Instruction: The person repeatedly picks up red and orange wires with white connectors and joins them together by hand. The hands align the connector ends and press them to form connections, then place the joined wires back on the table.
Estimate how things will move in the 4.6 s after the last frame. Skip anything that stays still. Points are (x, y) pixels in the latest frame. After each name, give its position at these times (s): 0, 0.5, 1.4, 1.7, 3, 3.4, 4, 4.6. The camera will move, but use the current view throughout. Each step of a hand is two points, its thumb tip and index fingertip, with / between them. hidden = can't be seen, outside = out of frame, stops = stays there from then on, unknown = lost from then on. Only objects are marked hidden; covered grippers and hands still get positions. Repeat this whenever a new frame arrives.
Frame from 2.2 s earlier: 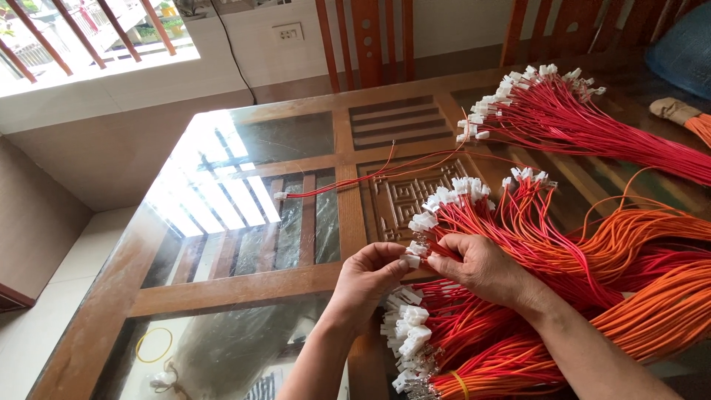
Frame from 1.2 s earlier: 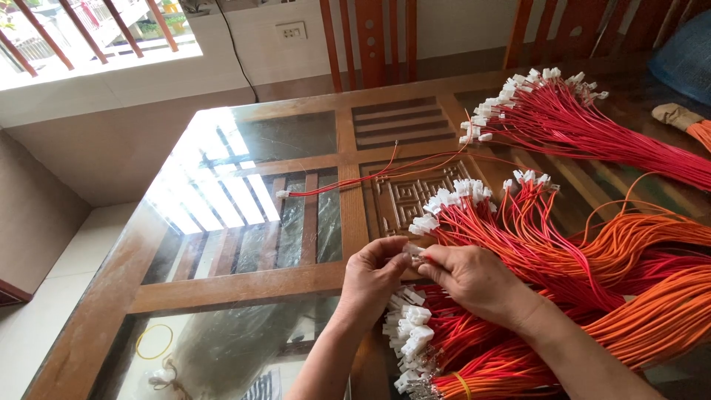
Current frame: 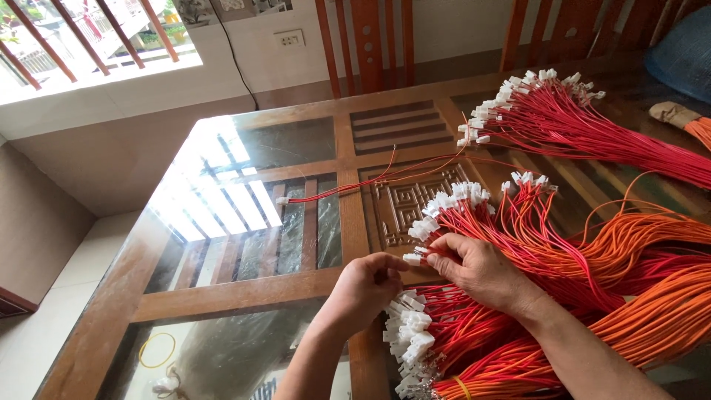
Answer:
left hand: (398, 281)/(411, 274) (401, 273)/(405, 267) (412, 262)/(414, 262) (420, 263)/(423, 267) (401, 258)/(407, 252) (402, 257)/(408, 252) (415, 263)/(415, 258) (417, 263)/(418, 260)
right hand: (429, 258)/(428, 262) (431, 257)/(429, 252) (427, 257)/(431, 274) (427, 263)/(426, 271) (430, 264)/(445, 279) (431, 264)/(447, 279) (429, 265)/(438, 278) (429, 268)/(429, 275)

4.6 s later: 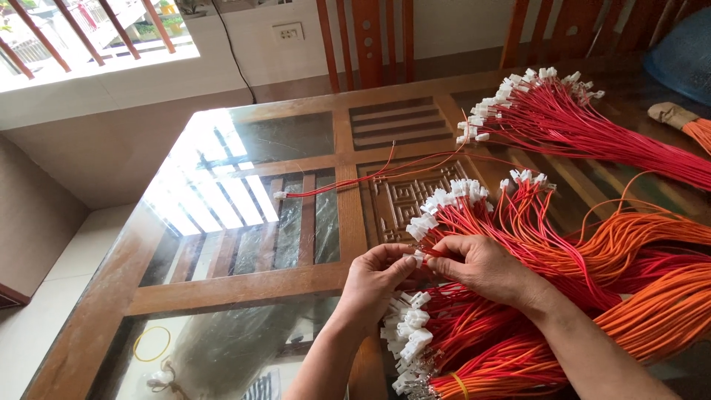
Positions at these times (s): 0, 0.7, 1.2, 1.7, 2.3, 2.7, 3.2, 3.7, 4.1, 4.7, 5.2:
red and orange wires with white connector: (419, 258) (414, 256) (414, 251) (408, 253) (416, 253) (417, 254) (406, 257) (403, 254) (408, 253) (410, 253) (417, 255)
left hand: (414, 258)/(415, 255) (407, 254)/(407, 248) (414, 258)/(413, 237) (409, 255)/(416, 246) (410, 253)/(413, 258) (411, 252)/(414, 259) (397, 252)/(408, 245) (401, 253)/(408, 244) (400, 247)/(402, 255) (405, 249)/(405, 257) (414, 253)/(412, 255)
right hand: (427, 263)/(426, 270) (426, 290)/(426, 288) (423, 267)/(435, 279) (436, 257)/(429, 257) (440, 239)/(434, 246) (426, 264)/(426, 266) (431, 258)/(438, 277) (431, 256)/(439, 270) (431, 260)/(445, 272) (428, 258)/(442, 272) (429, 256)/(428, 262)

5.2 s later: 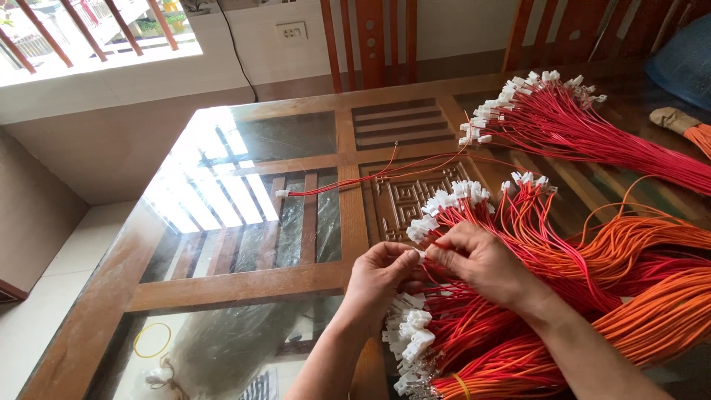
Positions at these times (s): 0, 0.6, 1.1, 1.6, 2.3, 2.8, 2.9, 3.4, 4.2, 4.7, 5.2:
left hand: (416, 253)/(414, 255) (408, 266)/(406, 256) (414, 289)/(408, 284) (416, 268)/(419, 256) (413, 260)/(413, 251) (413, 260)/(413, 255) (413, 259)/(413, 254) (406, 257)/(407, 254) (399, 254)/(407, 253) stops
right hand: (432, 256)/(431, 262) (431, 259)/(431, 273) (427, 254)/(446, 275) (434, 252)/(433, 264) (432, 253)/(432, 261) (430, 255)/(427, 272) (430, 256)/(423, 266) (434, 263)/(439, 269) (434, 262)/(442, 267) (436, 263)/(441, 266) (431, 263)/(436, 264)

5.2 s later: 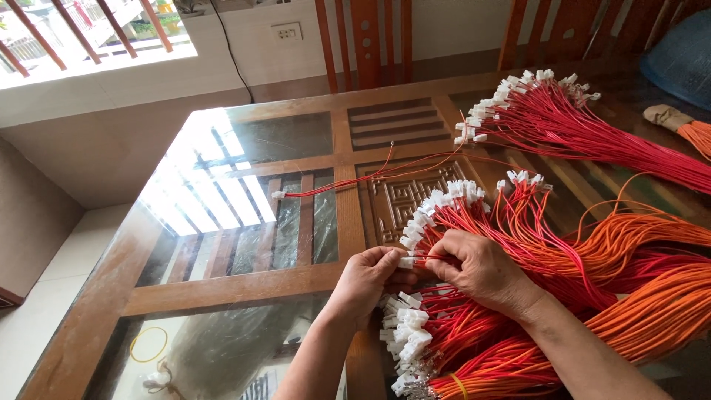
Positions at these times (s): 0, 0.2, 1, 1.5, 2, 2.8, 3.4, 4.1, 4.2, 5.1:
red and orange wires with white connector: hidden hidden hidden hidden hidden hidden hidden (390, 267) (391, 267) (406, 264)
left hand: (397, 251)/(408, 257) (400, 250)/(409, 259) (406, 261)/(416, 258) (409, 262)/(411, 254) (406, 255)/(408, 261) (399, 271)/(401, 268) (398, 292)/(412, 300) (393, 269)/(398, 259) (391, 267)/(394, 262) (397, 264)/(400, 262)
right hand: (429, 264)/(435, 265) (429, 261)/(434, 264) (427, 264)/(430, 266) (425, 258)/(421, 253) (422, 261)/(414, 240) (426, 260)/(431, 255) (427, 254)/(432, 252) (426, 257)/(429, 258) (426, 259)/(430, 259) (422, 268)/(422, 268)

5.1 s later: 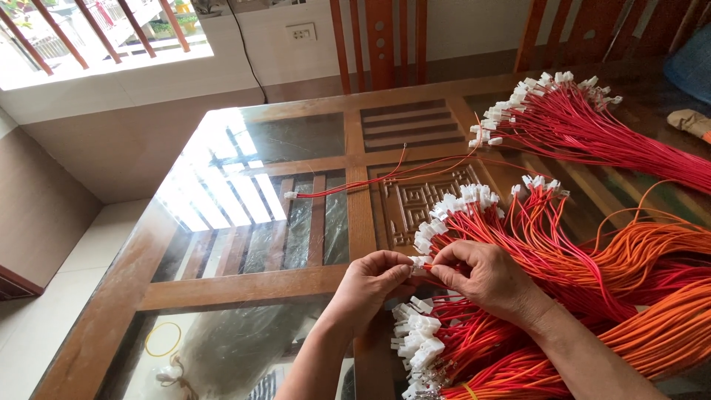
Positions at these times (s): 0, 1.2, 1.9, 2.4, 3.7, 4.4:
left hand: (409, 267)/(412, 265) (410, 270)/(411, 258) (417, 262)/(417, 256) (399, 247)/(417, 250) (417, 261)/(423, 259) (416, 263)/(422, 264)
right hand: (434, 272)/(434, 271) (441, 270)/(443, 274) (435, 302)/(426, 297) (440, 279)/(442, 287) (502, 333)/(496, 324) (489, 360)/(484, 349)

